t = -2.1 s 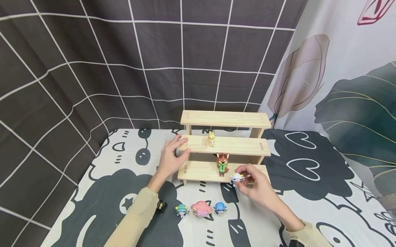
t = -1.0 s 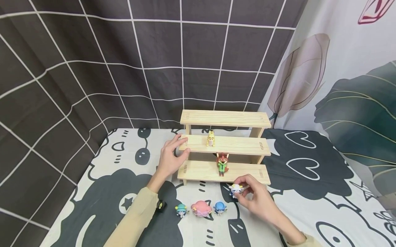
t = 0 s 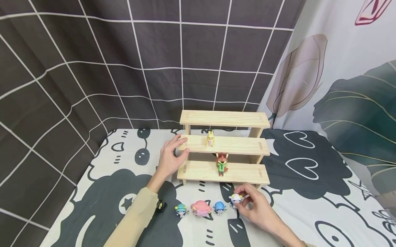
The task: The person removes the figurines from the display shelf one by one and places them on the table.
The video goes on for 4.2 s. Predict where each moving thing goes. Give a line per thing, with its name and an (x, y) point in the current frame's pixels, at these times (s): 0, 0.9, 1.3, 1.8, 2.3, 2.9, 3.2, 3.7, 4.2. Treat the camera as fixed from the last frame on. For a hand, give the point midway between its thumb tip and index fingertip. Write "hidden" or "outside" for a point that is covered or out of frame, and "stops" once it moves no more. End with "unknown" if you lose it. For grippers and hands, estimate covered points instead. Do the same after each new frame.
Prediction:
right hand: (238, 202) (238, 206) (238, 207) (238, 208) (238, 208) (245, 199) (245, 193) (243, 178) (239, 166)

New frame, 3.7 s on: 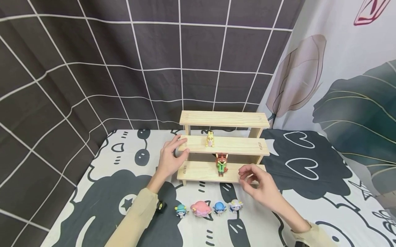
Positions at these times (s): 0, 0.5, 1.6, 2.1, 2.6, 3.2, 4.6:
right hand: (243, 179) (239, 166) (230, 147) (225, 143) (222, 141) (218, 139) (213, 138)

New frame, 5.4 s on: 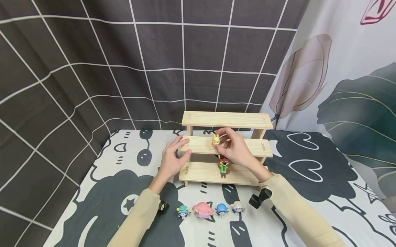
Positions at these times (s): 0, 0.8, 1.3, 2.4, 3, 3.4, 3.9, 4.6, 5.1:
yellow rabbit figurine: (215, 141) (222, 145) (226, 148) (236, 161) (240, 168) (243, 173) (246, 179) (250, 185) (251, 191)
right hand: (218, 141) (225, 144) (229, 148) (240, 161) (243, 169) (247, 174) (250, 181) (253, 187) (255, 192)

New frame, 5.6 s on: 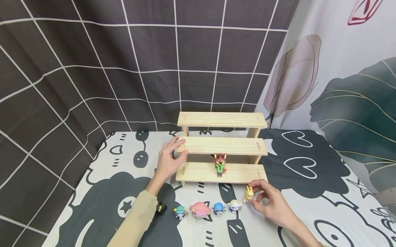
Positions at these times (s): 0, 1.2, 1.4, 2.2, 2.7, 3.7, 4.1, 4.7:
yellow rabbit figurine: (249, 194) (250, 201) (250, 201) (250, 202) stops
right hand: (252, 195) (253, 204) (252, 204) (252, 205) (258, 198) (249, 176) (243, 170) (233, 166)

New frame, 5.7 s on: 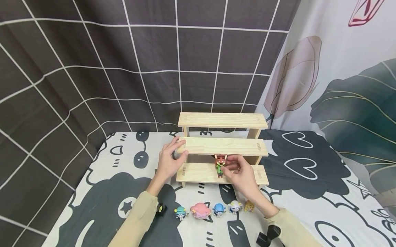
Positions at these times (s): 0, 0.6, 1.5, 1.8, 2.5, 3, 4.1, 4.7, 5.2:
fox figurine in green shirt: (221, 165) (221, 165) (221, 166) (223, 166) (231, 170) (240, 173) (252, 179) (260, 184) (265, 189)
right hand: (227, 165) (226, 165) (226, 165) (228, 166) (236, 169) (246, 173) (259, 178) (267, 184) (272, 188)

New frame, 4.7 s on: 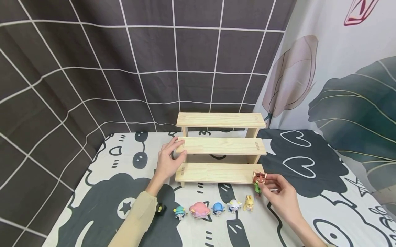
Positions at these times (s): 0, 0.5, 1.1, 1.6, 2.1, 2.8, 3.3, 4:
fox figurine in green shirt: (259, 183) (263, 188) (264, 195) (262, 199) (261, 201) (261, 204) stops
right hand: (265, 183) (270, 187) (270, 194) (269, 199) (268, 199) (267, 203) stops

